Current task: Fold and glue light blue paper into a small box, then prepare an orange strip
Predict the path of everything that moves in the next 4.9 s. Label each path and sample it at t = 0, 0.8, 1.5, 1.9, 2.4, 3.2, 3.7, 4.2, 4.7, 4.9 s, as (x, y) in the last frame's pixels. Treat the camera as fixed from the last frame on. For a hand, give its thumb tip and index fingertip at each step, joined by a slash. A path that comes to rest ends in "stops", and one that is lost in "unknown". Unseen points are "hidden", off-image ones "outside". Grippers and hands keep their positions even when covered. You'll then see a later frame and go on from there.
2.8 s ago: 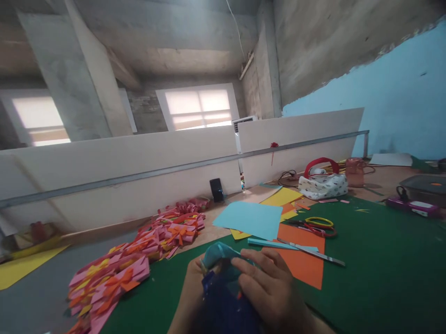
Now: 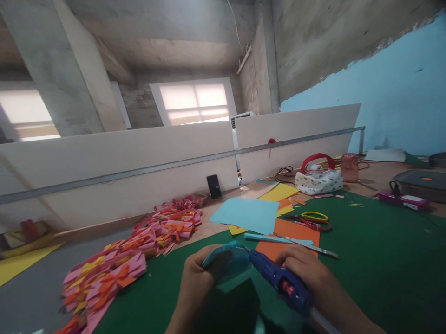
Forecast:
light blue folded paper box: (230, 261) (230, 260) (230, 261) (232, 267) (237, 257) (229, 252) (230, 252) (228, 253) (229, 253) (233, 256)
blue hot glue gun: (280, 279) (279, 280) (256, 231) (243, 230) (269, 225) (260, 279) (263, 279) (267, 276) (269, 270) (272, 248)
left hand: (234, 255)/(233, 260) (232, 255)/(233, 261) (230, 253)/(229, 262) (234, 258)/(228, 271) (225, 249)/(229, 247) (215, 256)/(224, 249) (221, 256)/(228, 247) (224, 253)/(230, 249) (224, 254)/(230, 250) (223, 254)/(231, 253)
right hand: (285, 278)/(282, 282) (284, 276)/(278, 280) (250, 253)/(250, 240) (243, 249)/(241, 245) (257, 240)/(259, 232) (265, 275)/(261, 280) (271, 275)/(267, 281) (275, 273)/(273, 280) (279, 269)/(276, 274) (264, 257)/(265, 250)

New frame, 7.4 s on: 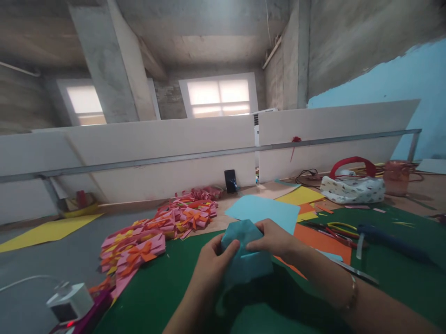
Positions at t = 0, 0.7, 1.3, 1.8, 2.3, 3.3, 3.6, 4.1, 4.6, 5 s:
light blue folded paper box: (246, 252) (240, 237) (237, 233) (222, 222) (229, 213) (242, 218) (244, 214) (238, 227) (243, 226) (238, 212)
left hand: (243, 243)/(240, 238) (239, 241)/(239, 241) (241, 248)/(232, 227) (219, 253)/(215, 225) (216, 232)/(206, 231) (236, 242)/(238, 220) (236, 238)/(243, 220) (235, 237)/(234, 220) (237, 241)/(240, 240) (224, 232)/(225, 236)
right hand: (250, 251)/(250, 248) (243, 245)/(246, 246) (243, 226)/(243, 217) (246, 230)/(244, 229) (250, 225)/(247, 230) (252, 231)/(244, 220) (257, 221)/(260, 195) (241, 235)/(241, 231) (242, 239)/(239, 240) (259, 213)/(255, 208)

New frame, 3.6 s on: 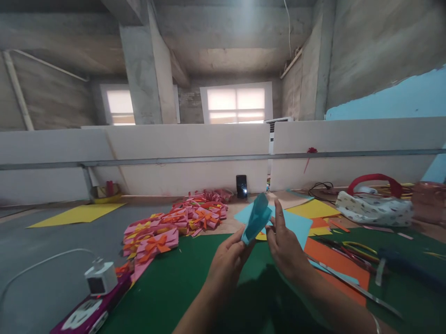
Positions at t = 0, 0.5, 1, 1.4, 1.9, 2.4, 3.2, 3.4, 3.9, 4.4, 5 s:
light blue folded paper box: (257, 219) (250, 231) (256, 231) (251, 217) (261, 229) (260, 225) (256, 275) (260, 299) (256, 294) (256, 292) (250, 278)
left hand: (249, 242)/(256, 225) (247, 241)/(246, 224) (249, 244)/(253, 244) (238, 234)/(238, 238) (246, 242)/(247, 245) (247, 242)/(246, 245) (249, 269)/(250, 264) (253, 292)/(249, 287) (242, 290)/(238, 285) (236, 290)/(236, 292) (230, 278)/(227, 275)
right hand: (269, 228)/(273, 203) (253, 239)/(253, 236) (255, 243)/(252, 244) (273, 220)/(268, 215) (269, 218)/(268, 225) (272, 224)/(271, 231) (271, 267)/(270, 266) (272, 286)/(270, 284) (268, 286)/(270, 280) (271, 281)/(274, 281) (259, 259)/(260, 266)

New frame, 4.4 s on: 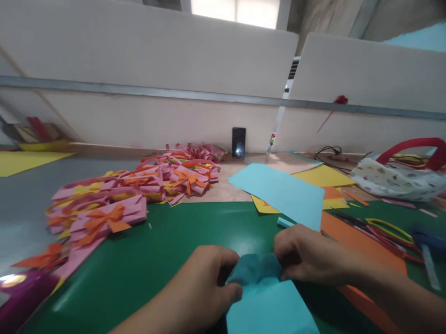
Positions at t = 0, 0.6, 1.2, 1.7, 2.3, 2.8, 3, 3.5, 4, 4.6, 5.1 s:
light blue folded paper box: (265, 299) (256, 279) (256, 297) (258, 301) (261, 291) (262, 300) (263, 304) (263, 320) (260, 316) (258, 324) (261, 324)
left hand: (234, 296)/(233, 300) (225, 278)/(219, 275) (217, 280)/(219, 284) (217, 285)/(218, 286) (231, 281)/(224, 287) (231, 284)/(225, 291) (229, 294)/(224, 298) (231, 304)/(237, 317) (236, 302)/(246, 305) (239, 308)/(247, 309) unknown
right hand: (285, 279)/(290, 281) (269, 249)/(267, 255) (277, 283)/(286, 277) (280, 283)/(288, 283) (273, 259)/(278, 268) (282, 287)/(289, 280) (284, 282)/(290, 282) (275, 283)/(281, 302) (276, 298)/(282, 301) (267, 302)/(268, 301) unknown

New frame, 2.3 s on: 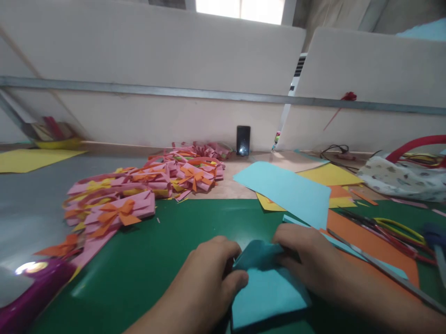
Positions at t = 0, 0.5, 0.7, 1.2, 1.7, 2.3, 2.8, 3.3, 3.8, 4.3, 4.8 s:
light blue folded paper box: (268, 285) (269, 293) (269, 298) (270, 313) (267, 309) (265, 317) (268, 317) (272, 316) (264, 299) (249, 249) (237, 278)
left hand: (238, 274)/(232, 279) (238, 277)/(232, 283) (236, 287)/(231, 290) (239, 296)/(245, 309) (244, 295)/(253, 298) (246, 300)/(253, 302) unknown
right hand: (279, 255)/(285, 264) (288, 282)/(296, 275) (290, 278)/(297, 277) (281, 278)/(287, 296) (282, 293)/(288, 296) (273, 296)/(274, 295) unknown

